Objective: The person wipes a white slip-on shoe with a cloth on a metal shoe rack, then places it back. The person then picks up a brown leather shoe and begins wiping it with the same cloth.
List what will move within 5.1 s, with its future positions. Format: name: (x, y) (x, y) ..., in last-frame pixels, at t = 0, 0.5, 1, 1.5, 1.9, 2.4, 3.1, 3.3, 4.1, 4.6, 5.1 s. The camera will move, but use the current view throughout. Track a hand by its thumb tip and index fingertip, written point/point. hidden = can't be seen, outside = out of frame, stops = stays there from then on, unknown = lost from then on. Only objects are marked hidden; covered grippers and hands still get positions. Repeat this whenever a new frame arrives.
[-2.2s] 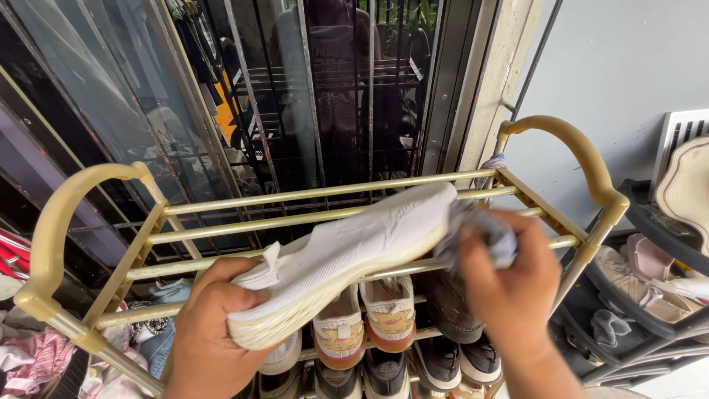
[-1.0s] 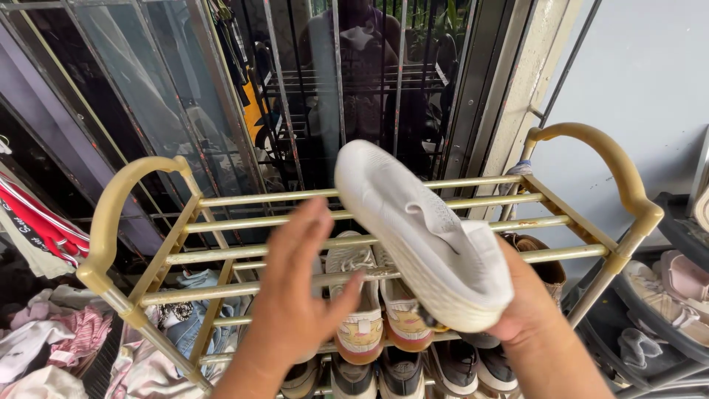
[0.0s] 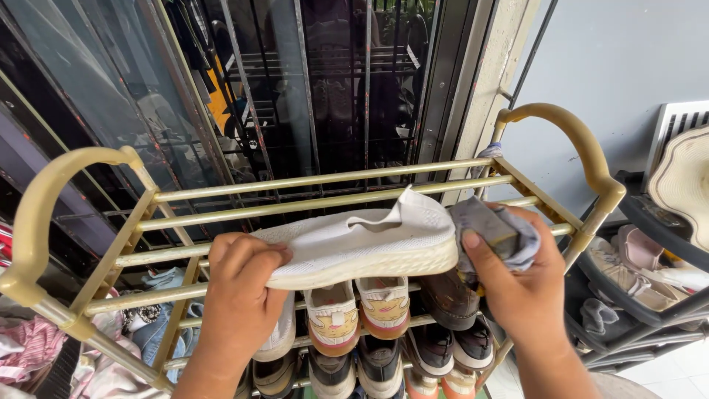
white slip-on shoe: (349, 246) (353, 253) (369, 255) (367, 256) (370, 251) (374, 249) (369, 247) stops
grey-blue cloth: (493, 235) (484, 260) (510, 258) (483, 284) (500, 270) (427, 297) (483, 257) (476, 256) (459, 257) (406, 286) (440, 265)
left hand: (292, 271)/(287, 257) (302, 283)/(298, 271) (321, 280)/(312, 271) (318, 280)/(311, 271) (320, 281)/(313, 269) (326, 279)/(323, 272) stops
right hand: (471, 245)/(491, 217) (470, 262)/(489, 241) (496, 259)/(519, 240) (468, 278)/(487, 263) (485, 266)/(500, 257) (422, 297)/(430, 273) (464, 264)/(483, 230) (463, 254)/(487, 235) (437, 261)/(458, 242) (389, 291)/(408, 267) (430, 262)/(451, 240)

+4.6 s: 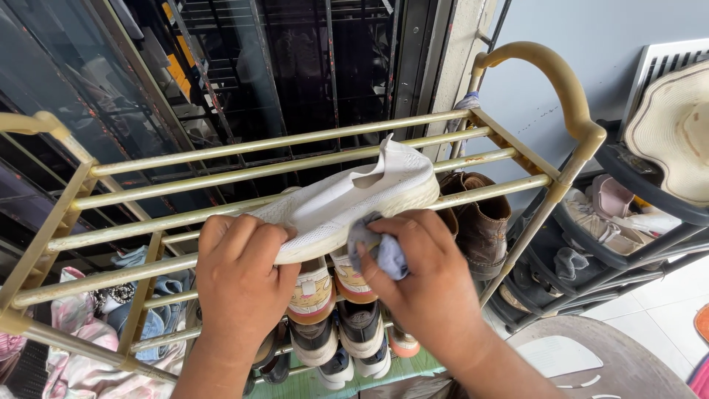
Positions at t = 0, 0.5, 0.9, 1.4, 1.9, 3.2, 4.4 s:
grey-blue cloth: (378, 247) (413, 223) (424, 209) (445, 204) (431, 207) (449, 201) (411, 225)
right hand: (360, 254)/(379, 227) (404, 220)/(424, 196) (411, 207)/(433, 191) (437, 205)/(456, 186) (425, 210)/(444, 192) (437, 198)/(451, 187) (395, 234)/(407, 212)

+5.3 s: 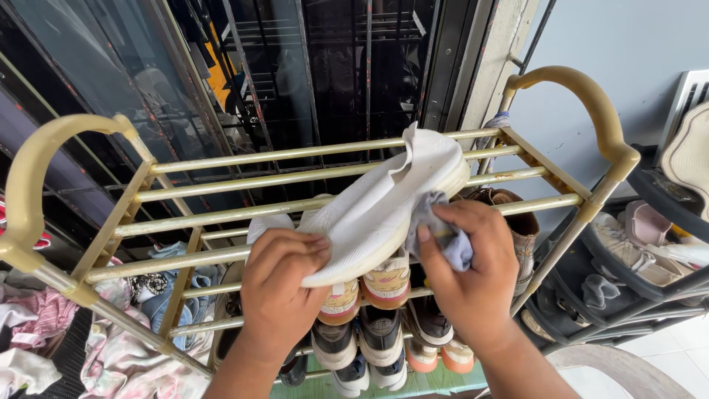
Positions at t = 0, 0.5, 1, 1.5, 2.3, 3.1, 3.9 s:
grey-blue cloth: (441, 232) (420, 229) (434, 216) (434, 209) (411, 265) (425, 253) (406, 272)
left hand: (335, 256)/(318, 261) (342, 254)/(326, 246) (338, 251)/(322, 243) (339, 250)/(316, 249) (368, 259)/(347, 254) (374, 272)/(351, 265) (363, 269)/(337, 262)
right hand: (418, 235)/(435, 213) (401, 230)/(416, 212) (414, 222)/(432, 202) (423, 208)/(438, 196) (396, 253)/(418, 233) (404, 252)/(421, 241) (393, 261)/(409, 242)

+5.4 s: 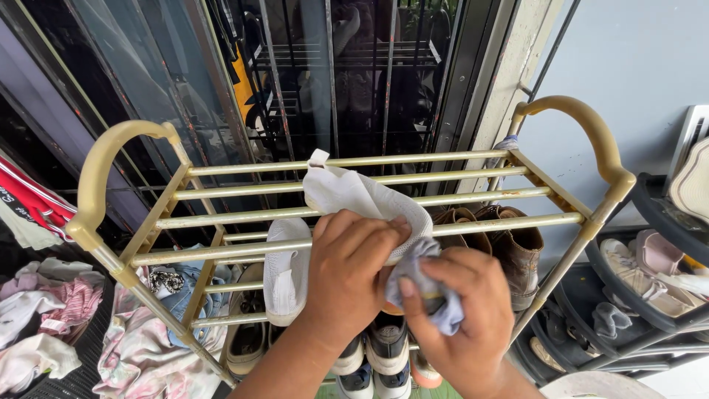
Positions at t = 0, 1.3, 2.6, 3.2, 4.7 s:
white slip-on shoe: (368, 207) (391, 212) (374, 213) (382, 217) (384, 207)
grey-blue cloth: (427, 288) (488, 244) (441, 249) (490, 221) (387, 241)
left hand: (408, 249)/(403, 235) (382, 238)/(390, 220) (393, 238)/(401, 223) (394, 247)/(408, 230) (321, 186)/(324, 199)
right hand: (417, 274)/(441, 259) (457, 258)/(479, 224) (425, 253)/(442, 232) (461, 224)/(483, 197) (375, 249)/(389, 221)

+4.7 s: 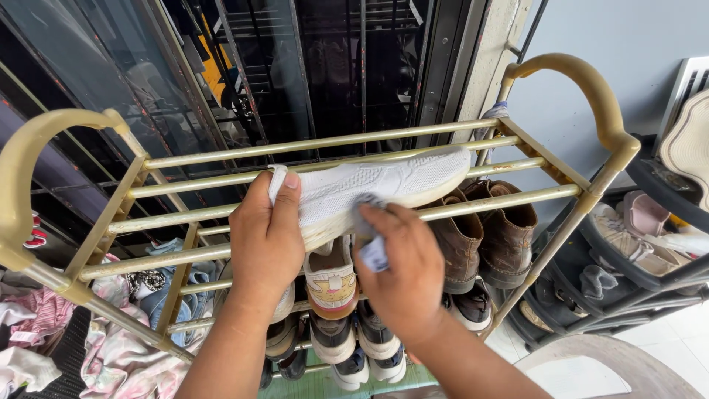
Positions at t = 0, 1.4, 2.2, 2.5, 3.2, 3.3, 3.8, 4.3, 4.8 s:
white slip-on shoe: (366, 194) (359, 185) (365, 195) (346, 194) (94, 349) (93, 377) (140, 398) (158, 339) (191, 276)
grey-blue cloth: (371, 233) (332, 252) (424, 229) (374, 244) outside (187, 394) (210, 384) (273, 295) (274, 306)
left hand: (292, 175)/(298, 189) (292, 174)/(296, 193) (289, 180)/(291, 187) (275, 197)/(288, 199) outside outside outside (142, 382)/(139, 390) (202, 298)/(188, 307)
right hand: (359, 242)/(372, 211) (324, 262)/(328, 227) (419, 224)/(437, 201) (358, 241)/(373, 220) outside (159, 396)/(187, 363) (188, 382)/(215, 356) (258, 303)/(277, 273) (269, 323)/(264, 281)

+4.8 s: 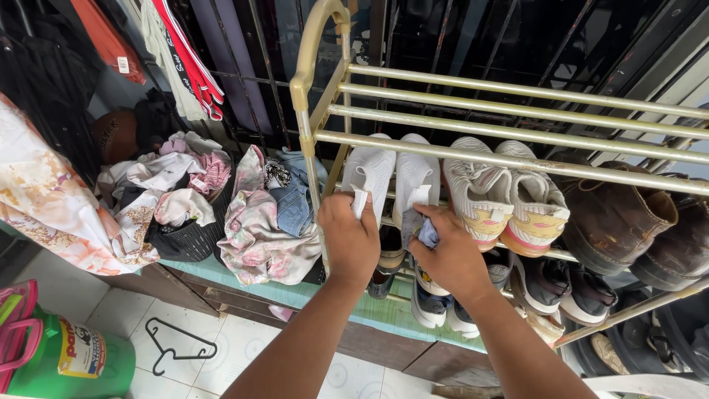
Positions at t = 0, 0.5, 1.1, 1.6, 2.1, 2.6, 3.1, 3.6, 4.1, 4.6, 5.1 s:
grey-blue cloth: (421, 229) (420, 228) (419, 229) (419, 229) (418, 230) (418, 232) (417, 233) (418, 234) (466, 261) (535, 341) outside
left hand: (369, 200)/(357, 204) (385, 218)/(361, 192) (387, 225)/(350, 185) (386, 225)/(348, 183) (386, 227)/(346, 185) (387, 229)/(347, 186) (385, 228)/(346, 185) (384, 230)/(346, 187) (331, 240)/(313, 206) (364, 269)/(358, 237) (504, 372)/(501, 341)
right hand: (413, 241)/(418, 205) (410, 240)/(419, 206) (410, 240)/(419, 207) (410, 240)/(419, 208) (410, 240)/(419, 208) (411, 243)/(419, 210) (409, 244)/(419, 211) (409, 245)/(418, 211) (457, 270)/(467, 236) (540, 340)/(556, 309) outside

